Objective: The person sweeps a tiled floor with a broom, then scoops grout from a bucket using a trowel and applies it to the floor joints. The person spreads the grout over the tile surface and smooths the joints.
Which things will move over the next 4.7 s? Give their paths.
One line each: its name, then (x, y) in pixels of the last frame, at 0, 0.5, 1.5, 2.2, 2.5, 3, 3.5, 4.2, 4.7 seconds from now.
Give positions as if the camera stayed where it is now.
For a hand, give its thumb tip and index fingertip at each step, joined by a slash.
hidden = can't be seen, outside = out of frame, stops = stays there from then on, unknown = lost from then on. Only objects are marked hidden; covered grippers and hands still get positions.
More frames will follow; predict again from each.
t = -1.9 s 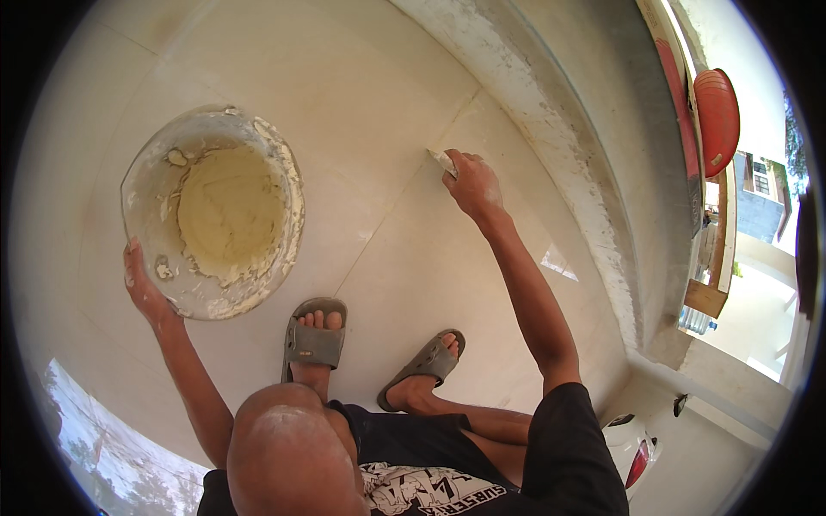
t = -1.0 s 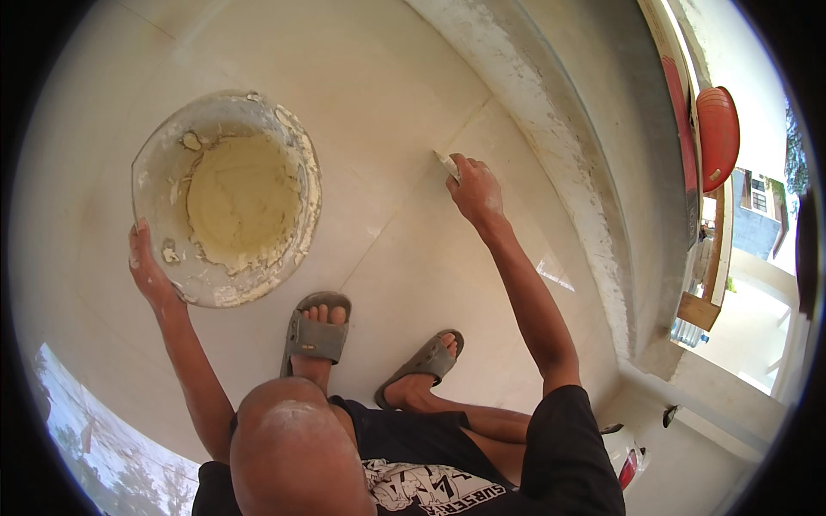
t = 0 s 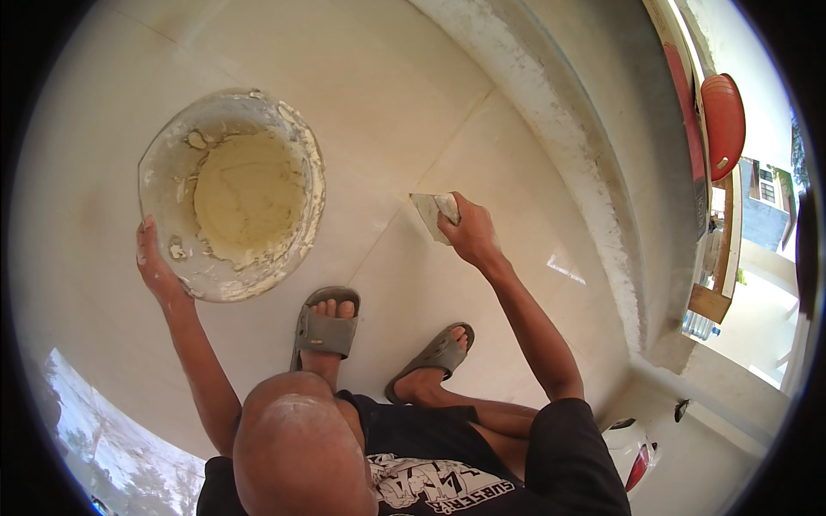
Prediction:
grout bucket with wire handle: (232, 195) (231, 195) hidden (236, 196) (249, 193) (253, 198) (253, 197) (258, 195) (254, 187)
flat grout scraper trowel: (435, 213) (415, 210) (413, 203) (419, 205) (407, 187) (340, 209) (367, 195) (442, 142) (354, 103)
right hand: (442, 217)/(445, 206) (424, 223)/(423, 206) (421, 217)/(421, 200) (428, 200)/(432, 186) (400, 215)/(413, 186) (337, 261)/(320, 237) (361, 241)/(345, 210) (451, 161)/(464, 129) (319, 73)/(311, 42)

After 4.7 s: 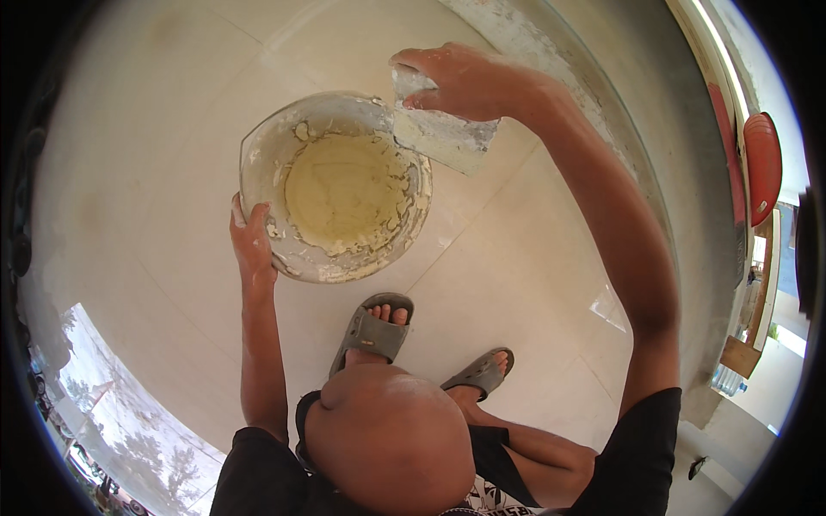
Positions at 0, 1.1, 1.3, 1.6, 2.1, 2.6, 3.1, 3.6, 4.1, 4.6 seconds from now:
flat grout scraper trowel: (441, 126) (453, 177) (447, 194) (430, 190) (424, 164) (426, 181) (425, 209) (434, 212) (438, 207) (448, 203)
left hand: (264, 205)/(259, 189) (280, 212)/(263, 184) (283, 213)/(265, 184) (285, 218)/(265, 186) (314, 220)/(285, 180) (321, 224)/(292, 180) (332, 221)/(314, 177) (329, 221)/(307, 176) (332, 221)/(309, 175) (335, 221)/(317, 177)
right hand: (415, 97)/(408, 69) (431, 147)/(430, 107) (426, 168)/(429, 129) (413, 158)/(427, 124) (397, 142)/(420, 126) (408, 160)/(432, 145) (405, 185)/(421, 164) (416, 188)/(435, 171) (425, 184)/(447, 172) (436, 176)/(459, 165)

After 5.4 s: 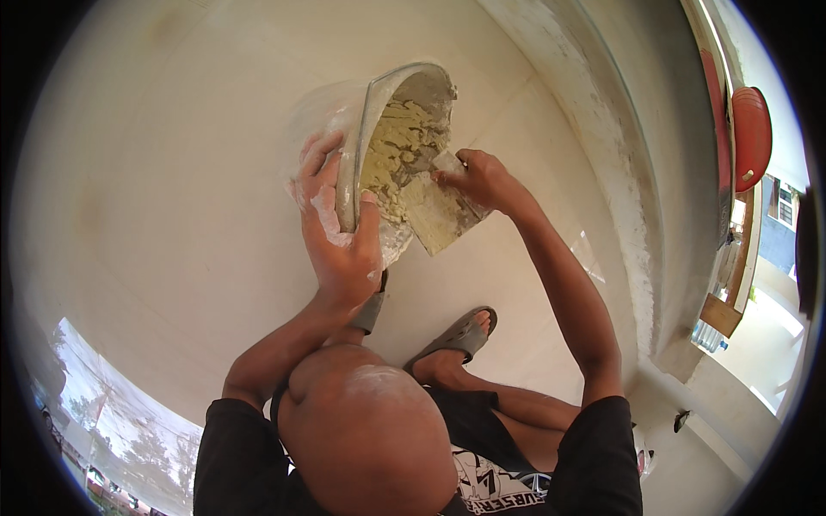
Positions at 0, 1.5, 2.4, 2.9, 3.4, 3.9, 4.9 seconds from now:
grout bucket with wire handle: (374, 160) (379, 167) (356, 168) (367, 169) (366, 169) (366, 169) (373, 175)
flat grout scraper trowel: (443, 206) (399, 200) (386, 199) (378, 202) (358, 189) (379, 208) (354, 184)
left hand: (363, 197)/(345, 147) (335, 225)/(291, 180) (306, 224)/(263, 197) (320, 228)/(272, 195) (321, 226)/(276, 191) (318, 226)/(275, 193) (315, 203)/(285, 166)
right hand: (434, 178)/(458, 171) (408, 163)/(413, 169) (382, 159)/(391, 154) (381, 175)/(379, 166) (357, 168)/(368, 152) (392, 178)/(393, 178) (350, 176)/(356, 149)

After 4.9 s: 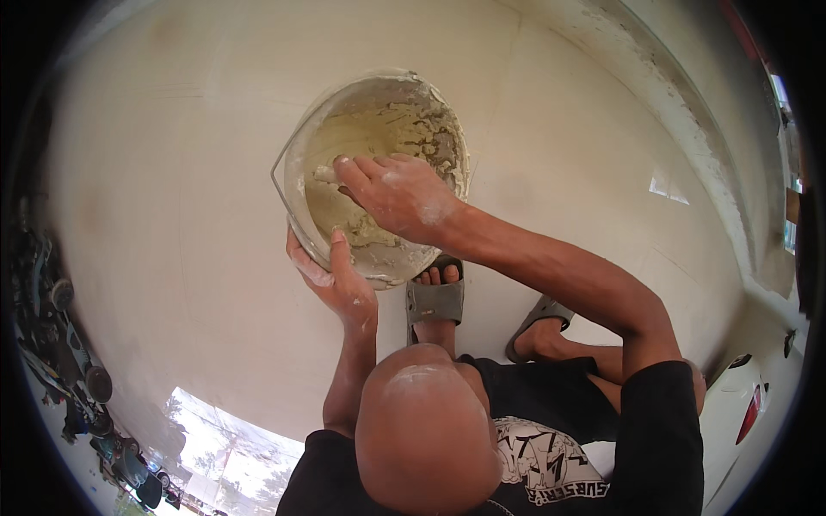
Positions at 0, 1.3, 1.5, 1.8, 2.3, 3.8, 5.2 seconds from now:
grout bucket with wire handle: (376, 178) (367, 179) (366, 179) (365, 177) (377, 164) (361, 220) (364, 217)
flat grout scraper trowel: (361, 193) (362, 204) (364, 208) (354, 217) (356, 208) (363, 196) (355, 231)
left hand: (330, 224)/(295, 203) (322, 220)/(292, 195) (317, 221)/(288, 198) (316, 219)/(286, 196) (330, 204)/(297, 180) (303, 237)/(288, 201) (295, 232)/(279, 199)
right hand: (354, 188)/(349, 162) (367, 205)/(358, 181) (368, 207)/(361, 184) (364, 213)/(352, 199) (361, 199)/(348, 186) (362, 205)/(350, 182) (361, 252)/(341, 239)

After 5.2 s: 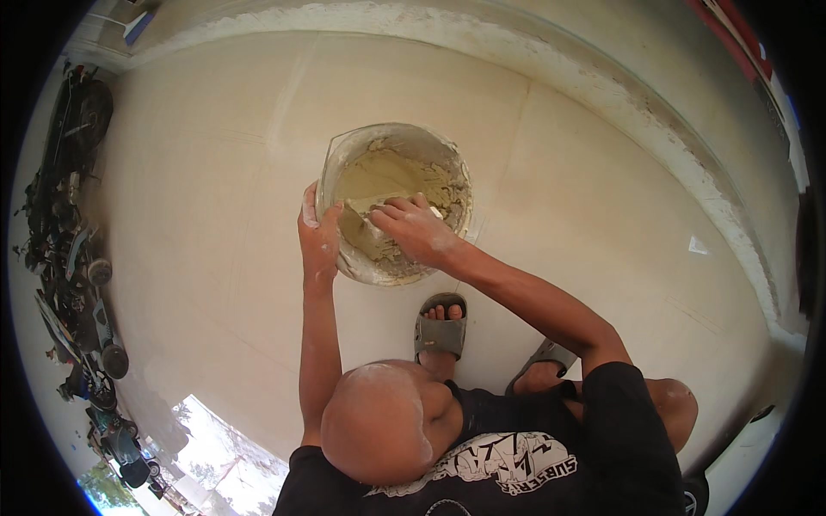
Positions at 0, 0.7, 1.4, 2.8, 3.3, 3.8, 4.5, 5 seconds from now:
grout bucket with wire handle: (395, 203) (390, 203) (389, 192) (395, 177) (388, 169) (372, 174) (342, 169) (341, 172)
flat grout scraper trowel: (387, 215) (408, 188) (402, 194) (550, 303) (597, 300) (582, 303) (567, 283) (559, 286)
left hand: (338, 204)/(331, 180) (334, 217)/(324, 189) (330, 212)/(314, 178) (332, 172)/(332, 140) (337, 139)/(338, 111) (310, 182)/(300, 162) (289, 175)/(280, 163) (290, 180)/(277, 170)
right hand: (390, 235)/(375, 220) (414, 199)/(418, 183) (404, 210)/(408, 187) (567, 317)/(558, 294) (606, 322)/(608, 294) (594, 319)/(591, 298) (570, 303)/(560, 286) (561, 305)/(563, 288)

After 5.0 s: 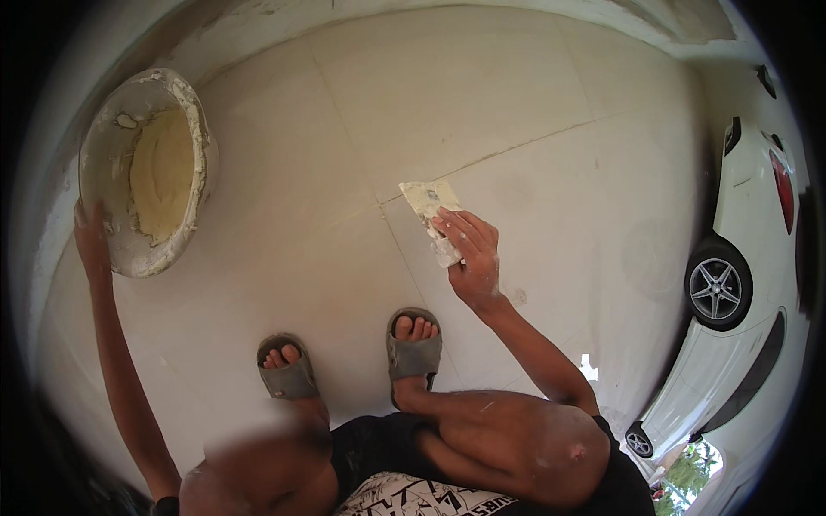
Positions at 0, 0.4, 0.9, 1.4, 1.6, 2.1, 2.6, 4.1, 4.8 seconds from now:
grout bucket with wire handle: (148, 173) (151, 173) (162, 185) stops
flat grout scraper trowel: (434, 219) (402, 183) (200, 198) (240, 168) (251, 156) (359, 123) (303, 122) (252, 71) (197, 121)
left hand: (95, 200)/(89, 194) (99, 213)/(92, 199) (112, 231)/(104, 219) stops
right hand: (447, 244)/(439, 218) (409, 215)/(407, 188) (231, 231)/(192, 217) (264, 202)/(221, 182) (270, 191)/(228, 174) (375, 159)/(365, 117) (309, 143)/(331, 115) (249, 106)/(259, 79) (225, 140)/(190, 108)

